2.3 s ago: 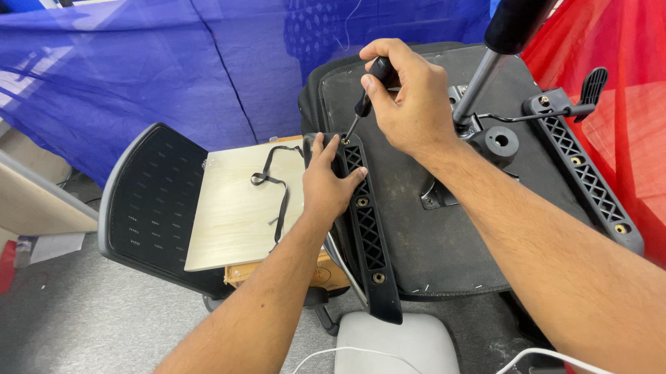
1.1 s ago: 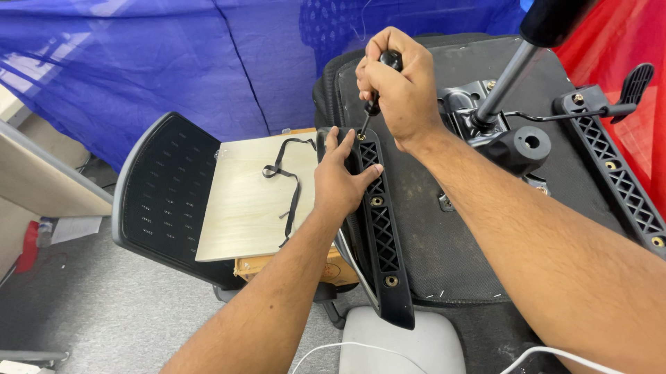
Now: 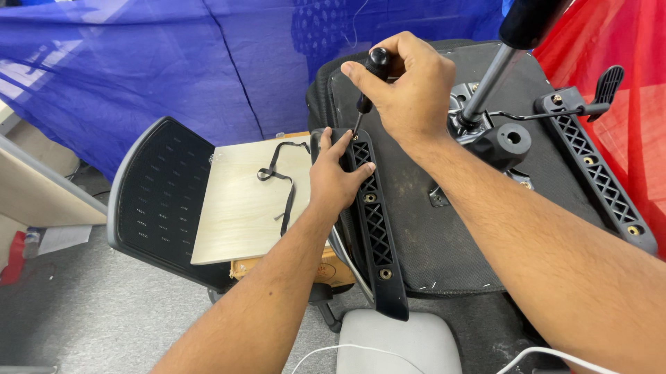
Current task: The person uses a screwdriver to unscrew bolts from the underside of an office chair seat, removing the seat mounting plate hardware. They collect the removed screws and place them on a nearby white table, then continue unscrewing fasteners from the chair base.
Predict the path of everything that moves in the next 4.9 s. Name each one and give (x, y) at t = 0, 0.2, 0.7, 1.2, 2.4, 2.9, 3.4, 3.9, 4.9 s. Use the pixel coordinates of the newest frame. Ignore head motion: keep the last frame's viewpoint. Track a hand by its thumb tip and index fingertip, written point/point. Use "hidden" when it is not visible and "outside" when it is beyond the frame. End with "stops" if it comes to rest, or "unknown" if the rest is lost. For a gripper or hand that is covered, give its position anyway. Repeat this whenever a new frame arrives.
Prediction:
black-handled screwdriver: (366, 100) (364, 101) (374, 94) (363, 102) (363, 93) (364, 113) (374, 94) (360, 95) (380, 92)
right hand: (348, 62)/(373, 59) (352, 69)/(362, 46) (377, 64)/(375, 42) (345, 60)/(360, 59) (336, 77)/(349, 86) (353, 68)/(364, 94) (358, 45)/(379, 63) (345, 55)/(363, 40) (375, 57)/(385, 35)

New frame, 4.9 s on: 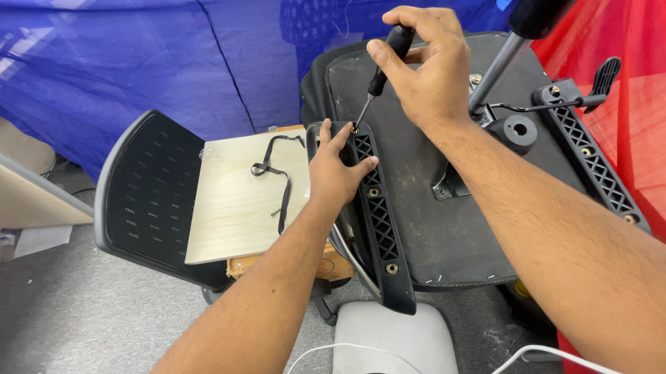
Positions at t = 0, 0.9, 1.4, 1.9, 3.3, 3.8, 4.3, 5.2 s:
black-handled screwdriver: (379, 80) (373, 88) (370, 92) (360, 93) (368, 92) (368, 98) (365, 87) (365, 83)
right hand: (374, 43)/(386, 19) (373, 54)/(375, 25) (362, 58)/(370, 36) (355, 60)/(357, 39) (374, 66)/(363, 43) (358, 68)/(377, 46) (365, 57)/(358, 27) (370, 58)/(363, 17)

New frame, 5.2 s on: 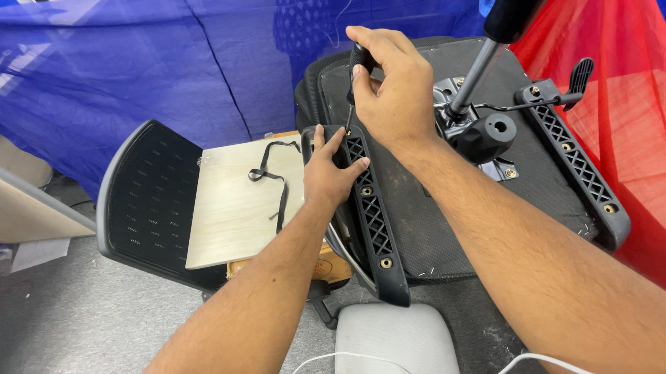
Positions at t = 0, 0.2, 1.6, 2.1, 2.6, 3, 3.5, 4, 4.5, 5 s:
black-handled screwdriver: (353, 90) (356, 96) (369, 96) (379, 99) (368, 99) (364, 88) (365, 84) (365, 98) (366, 93) (370, 91)
left hand: (367, 164)/(342, 128) (368, 164)/(341, 127) (359, 160)/(333, 128) (353, 158)/(330, 126) (358, 159)/(334, 124) (363, 163)/(338, 123) stops
right hand: (356, 66)/(348, 28) (349, 69)/(353, 40) (374, 71)/(366, 40) (391, 82)/(384, 57) (368, 75)/(369, 53) (373, 61)/(370, 27) (366, 49)/(367, 17) (357, 74)/(366, 43) (373, 66)/(367, 32) (378, 67)/(380, 36)

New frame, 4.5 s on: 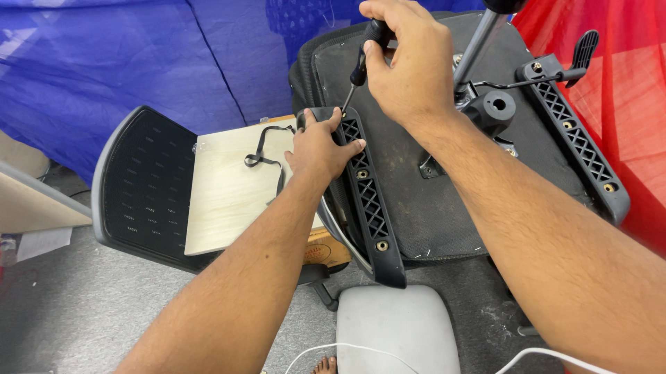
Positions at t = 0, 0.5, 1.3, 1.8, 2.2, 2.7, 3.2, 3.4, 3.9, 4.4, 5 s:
black-handled screwdriver: (361, 71) (366, 69) (354, 69) (346, 74) (352, 69) (349, 71) (358, 68) (360, 68) (356, 68) (351, 67) (359, 64)
right hand: (369, 41)/(361, 2) (374, 42)/(376, 8) (356, 39)/outside (338, 36)/(341, 11) (352, 27)/(351, 3) (351, 40)/(345, 6) (360, 32)/(361, 3) (363, 33)/(363, 3) (364, 33)/(355, 1) (356, 33)/(345, 1) (370, 26)/(370, 14)

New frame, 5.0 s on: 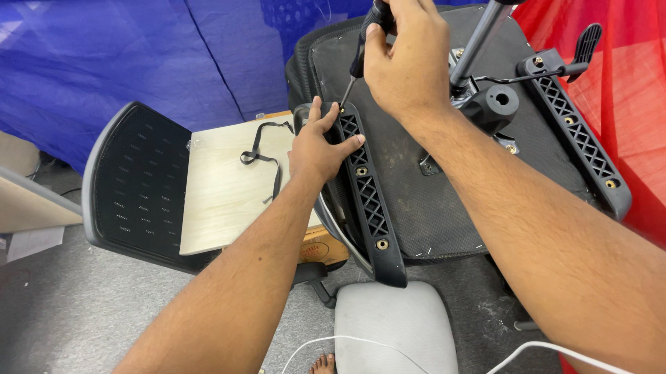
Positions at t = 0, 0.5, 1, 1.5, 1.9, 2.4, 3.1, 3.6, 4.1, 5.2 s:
right hand: (370, 23)/(371, 11) (363, 18)/outside (348, 24)/(355, 16) (347, 16)/outside (368, 20)/outside (367, 26)/outside (357, 25)/outside (357, 33)/(357, 9) (351, 29)/(363, 7) (377, 15)/outside

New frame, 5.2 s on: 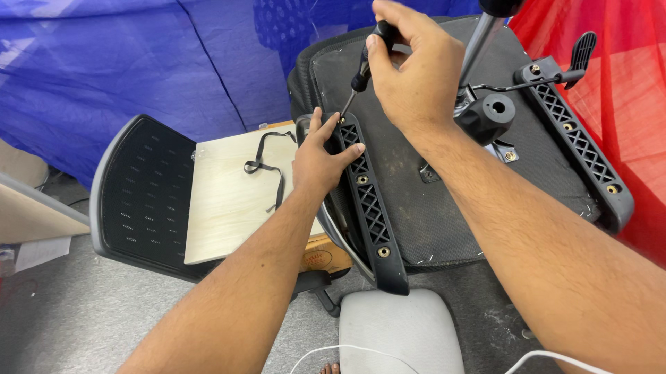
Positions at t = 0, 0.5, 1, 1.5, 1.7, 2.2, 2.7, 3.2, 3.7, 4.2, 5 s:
black-handled screwdriver: (362, 75) (369, 76) (361, 74) (354, 78) (356, 76) (357, 76) (351, 83) (343, 84) (350, 78) (346, 86) (361, 82)
right hand: (372, 31)/(373, 1) (368, 38)/(382, 20) (370, 42)/(371, 15) (358, 53)/(361, 29) (363, 43)/(362, 11) (362, 44)/(363, 13) (345, 47)/(354, 23) (338, 48)/(336, 20) (356, 45)/(353, 10) (335, 53)/(342, 27) (359, 46)/(367, 27)

